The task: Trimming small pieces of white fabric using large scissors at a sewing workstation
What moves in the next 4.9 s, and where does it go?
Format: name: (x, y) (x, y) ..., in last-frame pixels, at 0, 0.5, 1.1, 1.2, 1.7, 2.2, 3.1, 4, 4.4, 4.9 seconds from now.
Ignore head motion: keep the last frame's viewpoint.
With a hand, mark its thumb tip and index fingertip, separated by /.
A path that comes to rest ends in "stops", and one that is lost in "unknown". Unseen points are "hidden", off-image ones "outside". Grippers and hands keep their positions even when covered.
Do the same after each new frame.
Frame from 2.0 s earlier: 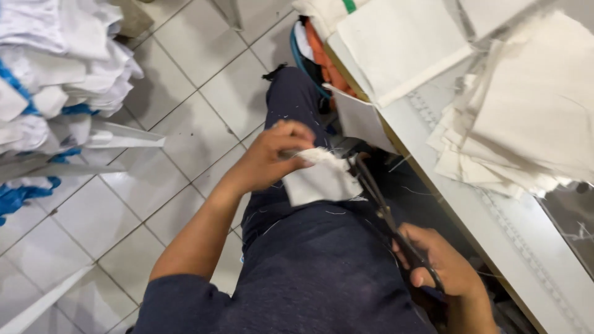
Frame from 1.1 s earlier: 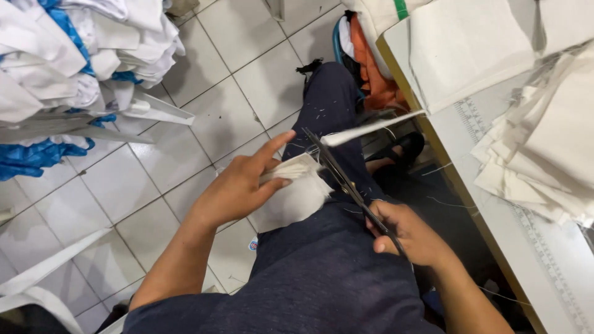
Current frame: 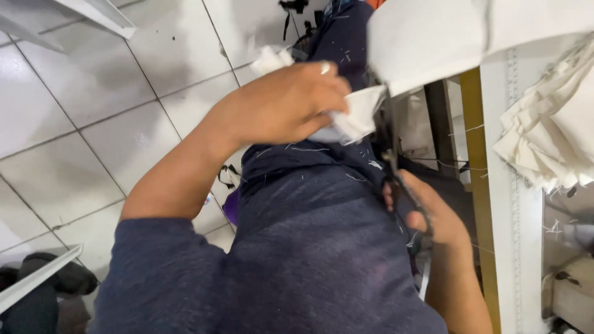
large black scissors: (392, 165) (382, 146) (505, 174) (504, 171) (453, 145) (409, 137) (446, 131) (433, 138) (451, 130) (535, 168)
bunch of white fabric squares: (336, 111) (338, 127) (403, 88) (411, 90) (419, 73) (361, 108) (407, 80) (412, 84) (415, 101) (511, 112)
chain of stitched white fabric squares: (432, 42) outside outside outside outside outside outside outside (524, 14) (522, 3)
left hand: (336, 123)/(335, 122) (322, 126)/(347, 124) (434, 78)/(443, 73) (444, 81)/(445, 78) (409, 84)/(421, 81) (347, 120)/(372, 117) (418, 67)/(431, 68) (394, 84)/(415, 79) (411, 92)/(424, 90) (541, 68)/(546, 52)
right hand: (415, 219)/(387, 197) (395, 206)/(389, 190) (542, 234)/(472, 209) (544, 235)/(471, 211) (487, 196)/(446, 191) (447, 207)/(423, 180) (443, 151)/(431, 159) (476, 191)/(431, 182) (494, 192)/(444, 180) (539, 207)/(508, 207)

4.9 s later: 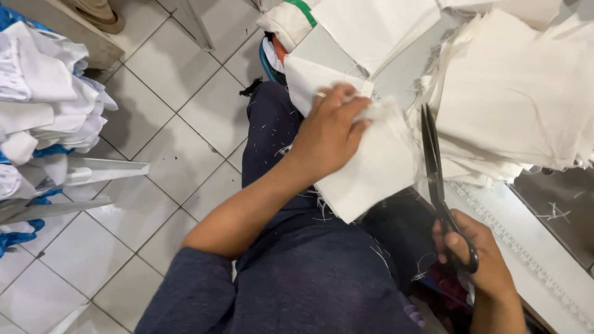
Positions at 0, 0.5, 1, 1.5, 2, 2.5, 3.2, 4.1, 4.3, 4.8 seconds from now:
large black scissors: (437, 190) (437, 206) (318, 213) (355, 221) (565, 288) (554, 267) (514, 265) (333, 206) (263, 220) (294, 204)
bunch of white fabric squares: (367, 162) (363, 146) (227, 193) (287, 211) outside (544, 91) (561, 95) (455, 112) stops
bunch of white fabric squares: hidden hidden hidden hidden hidden hidden hidden (258, 170) (192, 237) (257, 215)
chain of stitched white fabric squares: (325, 82) (380, 22) (278, 110) (379, 96) (440, 88) (440, 88) (440, 88) (332, 130) (340, 95) (353, 94)
left hand: (367, 122)/(369, 104) (348, 111)/(361, 92) (228, 197)/(237, 196) (257, 224)/(270, 211) outside (516, 58)/(514, 7) (591, 113)/outside (250, 156)/(254, 160) (185, 215)/(192, 224) (254, 193)/(249, 172)
right hand: (447, 234)/(434, 235) (450, 262)/(430, 250) (355, 265)/(349, 246) (408, 298)/(381, 263) outside/(540, 296) outside/(512, 296) outside/(483, 296) (358, 265)/(358, 242) (297, 276)/(305, 247) (318, 255)/(326, 240)

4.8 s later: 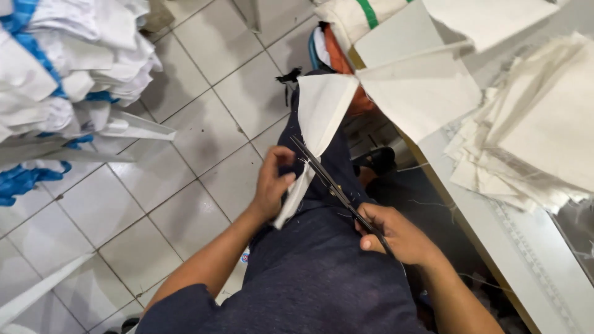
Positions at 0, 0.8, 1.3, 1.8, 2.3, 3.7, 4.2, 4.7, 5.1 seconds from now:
large black scissors: (336, 191) (417, 217) (425, 217) (320, 195) (317, 200) (371, 209) (384, 205) (351, 198) (428, 208)
bunch of white fabric squares: (293, 197) (348, 141) (349, 95) (257, 179) (250, 191) (338, 178) (311, 160) (286, 204) (316, 194)
chain of stitched white fabric squares: (418, 93) (426, 79) (420, 78) (388, 39) (380, 58) (390, 58) (349, 86) (405, 64) (411, 62)
left hand: (295, 174)/(292, 153) (356, 109)/(357, 100) (351, 100)/(356, 79) (236, 186)/(259, 183) (251, 182)/(247, 162) (340, 158)/(339, 153) (298, 171)/(308, 170) (281, 188)/(296, 143) (322, 186)/(330, 187)
right hand: (355, 244)/(360, 233) (454, 283)/(423, 260) (460, 280)/(422, 257) (350, 249)/(347, 231) (338, 249)/(351, 234) (362, 238)/(378, 228) (402, 256)/(403, 244) (381, 253)/(379, 239) (453, 269)/(437, 255)

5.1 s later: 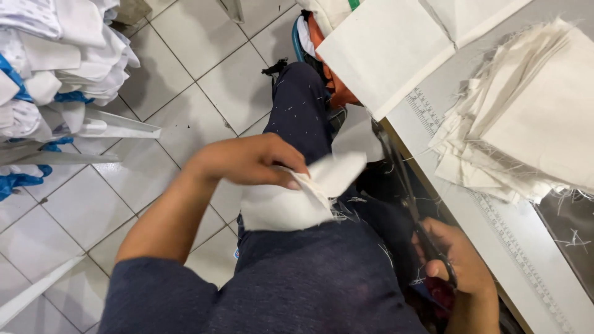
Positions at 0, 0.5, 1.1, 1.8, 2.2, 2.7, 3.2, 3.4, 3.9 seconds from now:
large black scissors: (410, 204) (414, 206) (300, 198) (404, 210) (410, 209) (326, 193) (421, 208) (430, 210) (299, 192)
bunch of white fabric squares: (292, 197) (351, 136) (263, 194) (346, 161) (350, 136) (287, 196) (341, 163) (366, 130) (237, 216)
chain of stitched white fabric squares: (385, 54) (391, 48) (363, 52) (402, 51) (399, 52) (454, 43) (451, 46) (452, 47) (389, 47)
left hand: (298, 188)/(308, 188) (359, 125)/(370, 117) (251, 196)/(261, 194) (338, 149)/(340, 156) (352, 133)/(357, 132) (284, 205)/(292, 182) (346, 144)/(347, 144) (365, 122)/(370, 112) (234, 204)/(246, 172)
right hand: (435, 267)/(421, 251) (435, 267)/(422, 252) (328, 255)/(332, 228) (435, 274)/(409, 252) (433, 264)/(412, 253) (358, 248)/(350, 228) (448, 274)/(416, 246) (449, 273)/(422, 251) (330, 254)/(328, 227)

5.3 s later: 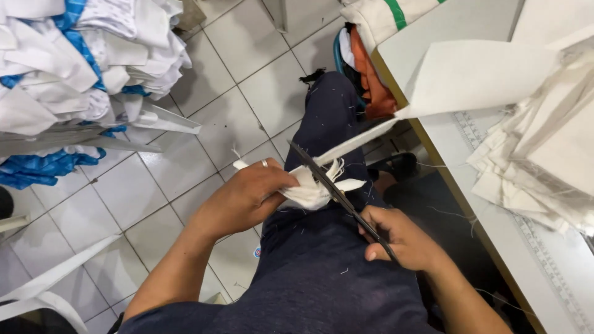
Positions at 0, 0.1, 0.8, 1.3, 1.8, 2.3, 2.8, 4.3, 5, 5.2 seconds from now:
large black scissors: (338, 196) (356, 197) (424, 211) (329, 196) (426, 224) (407, 214) (353, 196) (445, 220) (358, 191) (407, 211)
bunch of white fabric squares: (302, 188) (309, 192) (373, 145) (283, 195) (363, 167) (345, 161) (298, 189) (377, 153) (289, 191) (323, 183)
chain of stitched white fabric squares: (478, 76) (481, 81) (476, 91) (447, 64) (472, 71) (417, 89) (458, 66) (458, 66) (476, 55) (476, 53)
left hand: (290, 191)/(298, 193) (304, 187)/(310, 152) (368, 148)/(388, 147) (272, 199)/(285, 193) (363, 158)/(373, 157) (331, 168)/(347, 159) (293, 185)/(305, 176) (372, 141)/(388, 133) (288, 188)/(300, 149) (324, 177)/(336, 171)
right hand: (366, 253)/(365, 238) (386, 261)/(378, 243) (439, 267)/(429, 262) (352, 258)/(355, 235) (452, 293)/(433, 272) (427, 268)/(418, 260) (370, 259)/(376, 239) (466, 284)/(440, 265) (387, 250)/(379, 234) (443, 280)/(416, 256)

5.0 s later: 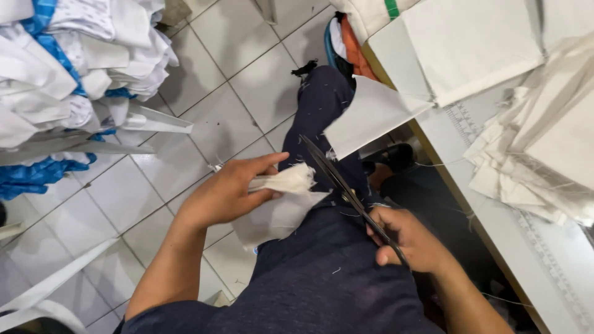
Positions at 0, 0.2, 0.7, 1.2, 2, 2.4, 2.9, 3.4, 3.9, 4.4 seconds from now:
large black scissors: (351, 196) (402, 216) (451, 235) (327, 201) (455, 231) (441, 223) (410, 220) (346, 217) (357, 196) (543, 310)
bunch of white fabric squares: (278, 199) (313, 192) (390, 140) (272, 200) (380, 156) (384, 158) (342, 163) (258, 191) (291, 197) outside
chain of stitched white fabric squares: (469, 46) (469, 46) (468, 48) (437, 55) (454, 63) (451, 67) (409, 72) (418, 51) (453, 40) (581, 25)
left hand: (278, 196)/(288, 154) (314, 184)/(327, 177) (403, 147)/(412, 141) (258, 208)/(272, 196) (386, 150)/(398, 138) (397, 146)/(406, 137) (334, 168)/(344, 159) (248, 198)/(259, 186) (265, 204)/(296, 151) outside
right hand: (382, 258)/(374, 238) (441, 291)/(413, 261) (472, 299)/(438, 269) (359, 265)/(348, 235) (477, 299)/(443, 271) (458, 287)/(441, 274) (429, 279)/(420, 267) (375, 275)/(386, 250) (389, 260)/(378, 236) outside/(490, 303)

